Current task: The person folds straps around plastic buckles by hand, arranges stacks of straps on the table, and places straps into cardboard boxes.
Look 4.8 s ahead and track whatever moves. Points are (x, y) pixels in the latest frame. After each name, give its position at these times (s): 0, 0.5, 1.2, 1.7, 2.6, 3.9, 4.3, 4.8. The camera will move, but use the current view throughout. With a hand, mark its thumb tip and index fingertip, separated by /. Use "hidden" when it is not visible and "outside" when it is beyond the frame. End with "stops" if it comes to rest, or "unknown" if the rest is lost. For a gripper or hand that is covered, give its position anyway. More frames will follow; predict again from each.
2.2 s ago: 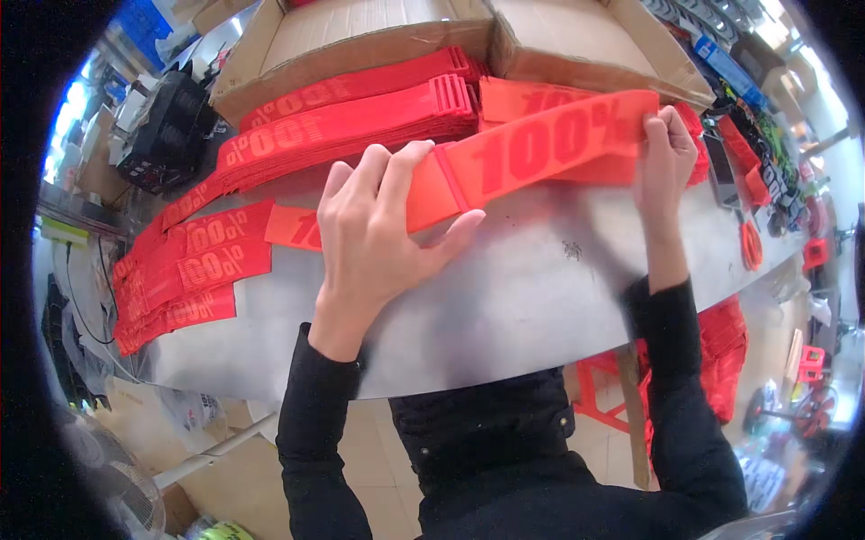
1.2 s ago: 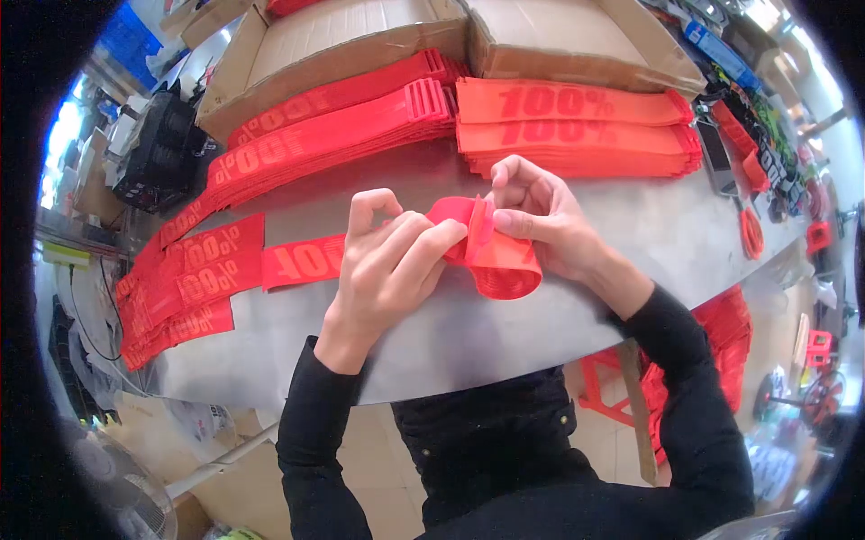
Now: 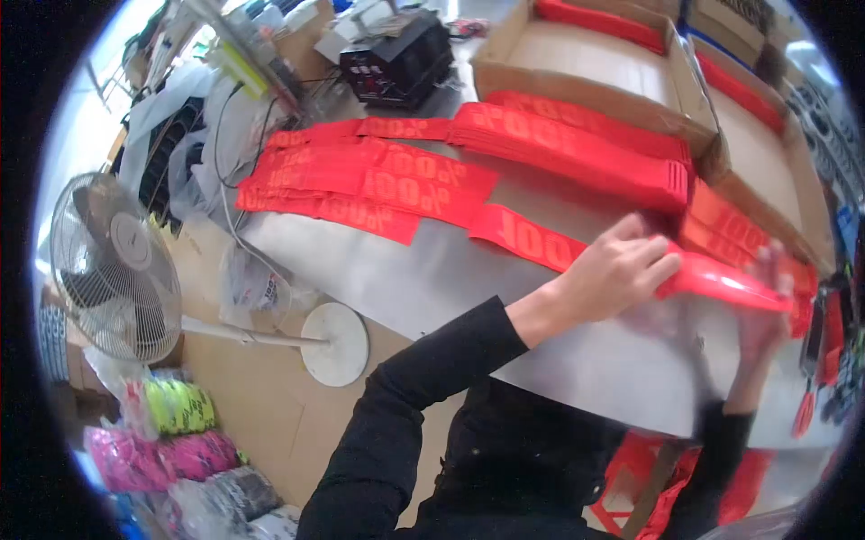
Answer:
red-orange 100% strap with buckle: (662, 267) (579, 196) hidden hidden hidden hidden hidden hidden
long red 100% strap with buckle: (561, 142) (561, 142) (561, 142) (578, 129) (590, 199) (587, 195) (585, 196) (580, 201)
short orange 100% strap with buckle: (743, 232) (743, 232) (743, 232) (745, 225) (738, 229) (718, 279) stops
left hand: (658, 278)/(671, 266) (465, 161)/(473, 136) (410, 170)/(407, 122) (621, 159)/(626, 125) (633, 204)/(653, 178) (681, 284)/(694, 200) (682, 283)/(693, 196) (676, 265)/(698, 200)
right hand: (783, 300)/(777, 296) (817, 316)/(822, 288) (698, 214)/(706, 204) (705, 218)/(720, 198) (748, 209)/(746, 204) (698, 237)/(686, 226) stops

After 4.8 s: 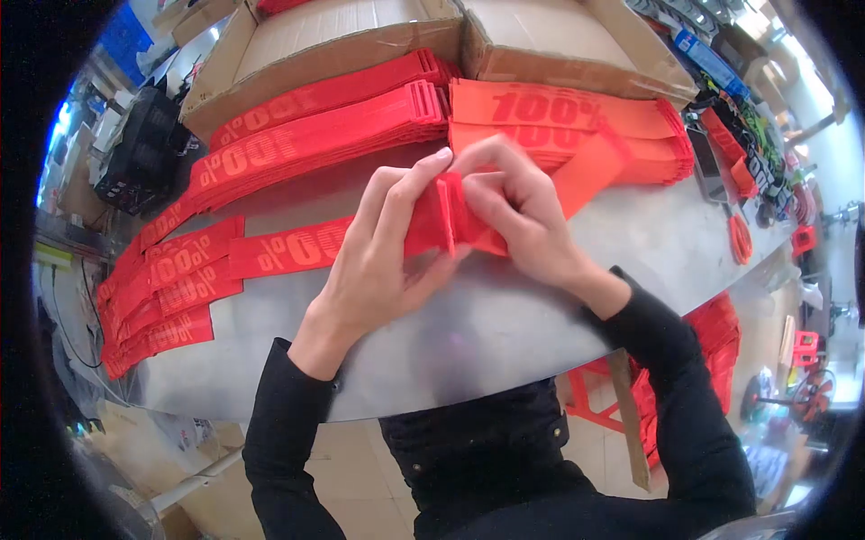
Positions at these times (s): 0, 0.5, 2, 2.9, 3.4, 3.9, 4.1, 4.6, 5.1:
long red 100% strap with buckle: (322, 243) (308, 250) (289, 251) (262, 255) (264, 265) (307, 241) (327, 226) (332, 214) (320, 218)
short orange 100% strap with buckle: (561, 192) (486, 198) (485, 213) (475, 196) (485, 171) (486, 270) (494, 290) (508, 284) (503, 268)
left hand: (463, 252)/(443, 158) (428, 236)/(419, 169) (396, 227)/(392, 191) (373, 198)/(352, 182) (397, 208)/(370, 183) (413, 231)/(411, 216) (431, 243)/(429, 224) (429, 244)/(451, 230) (427, 242)/(448, 229)
right hand: (458, 210)/(449, 204) (509, 192)/(471, 171) (495, 183)/(521, 207) (597, 168)/(594, 146) (590, 103)/(587, 72) (480, 252)/(467, 231) (472, 278)/(461, 268) (488, 266)/(472, 261) (478, 222)/(457, 209)

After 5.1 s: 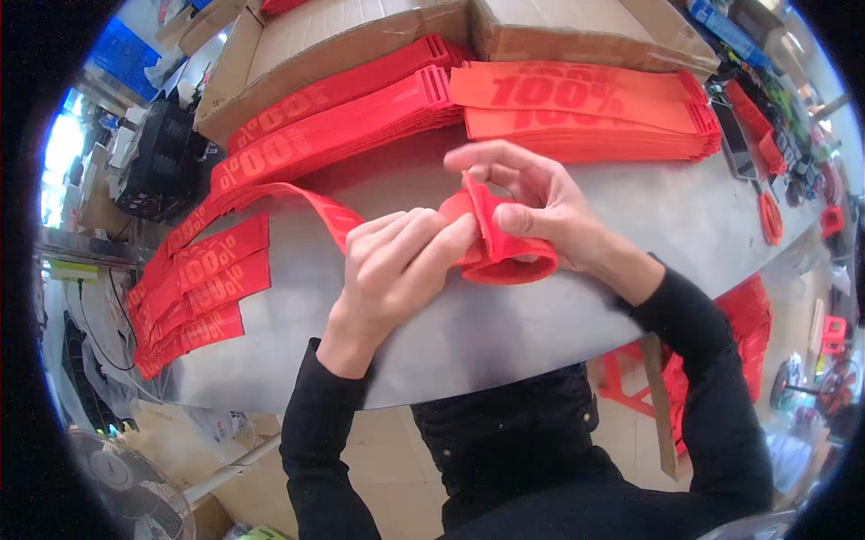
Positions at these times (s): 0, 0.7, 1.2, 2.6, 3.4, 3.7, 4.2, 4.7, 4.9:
long red 100% strap with buckle: (335, 216) (330, 247) (324, 246) (261, 228) (316, 253) (329, 262) (335, 261) stops
short orange 100% strap with buckle: (511, 256) (568, 149) (559, 154) (504, 185) (535, 243) (537, 254) (538, 260) (526, 250) (516, 232)
left hand: (442, 231)/(461, 219) (424, 201)/(422, 199) (467, 227)/(434, 158) (339, 197)/(326, 161) (481, 278)/(450, 193) (505, 307)/(462, 199) (511, 289)/(465, 190) (507, 272)/(469, 186) (499, 258)/(469, 191)
right hand: (487, 211)/(468, 199) (707, 85)/(680, 81) (683, 90)/(661, 89) (614, 177)/(555, 131) (546, 178)/(518, 157) (519, 209)/(493, 190) (517, 238)/(493, 227) (505, 217)/(510, 217) (502, 233)/(522, 226)

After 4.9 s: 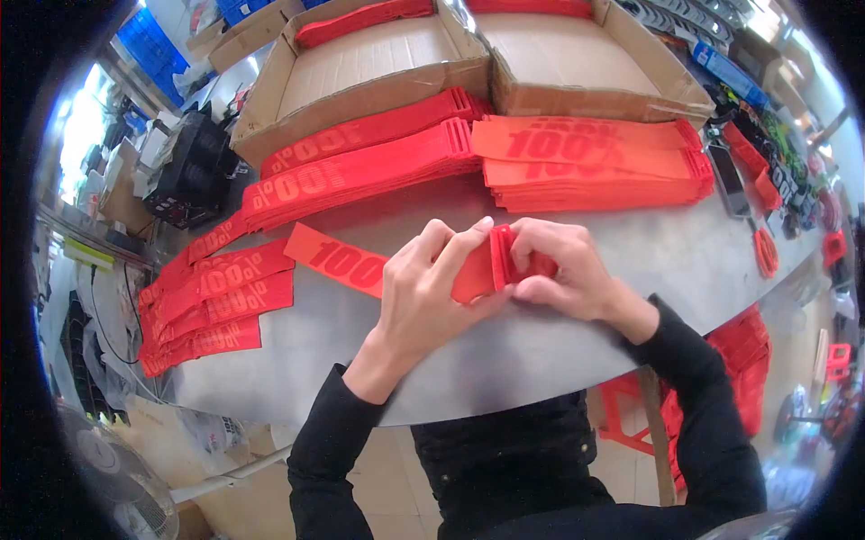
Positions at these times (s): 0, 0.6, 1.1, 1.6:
long red 100% strap with buckle: (368, 273) (351, 262) (355, 280) (354, 280)
short orange 100% strap with buckle: (527, 263) (554, 200) (560, 191) (542, 296)
left hand: (512, 285)/(491, 225) (496, 273)/(456, 208) (469, 248)/(442, 225) (460, 265)/(454, 255)
right hand: (516, 263)/(532, 258) (641, 163)/(595, 126) (676, 150)/(624, 113) (594, 199)/(555, 185)

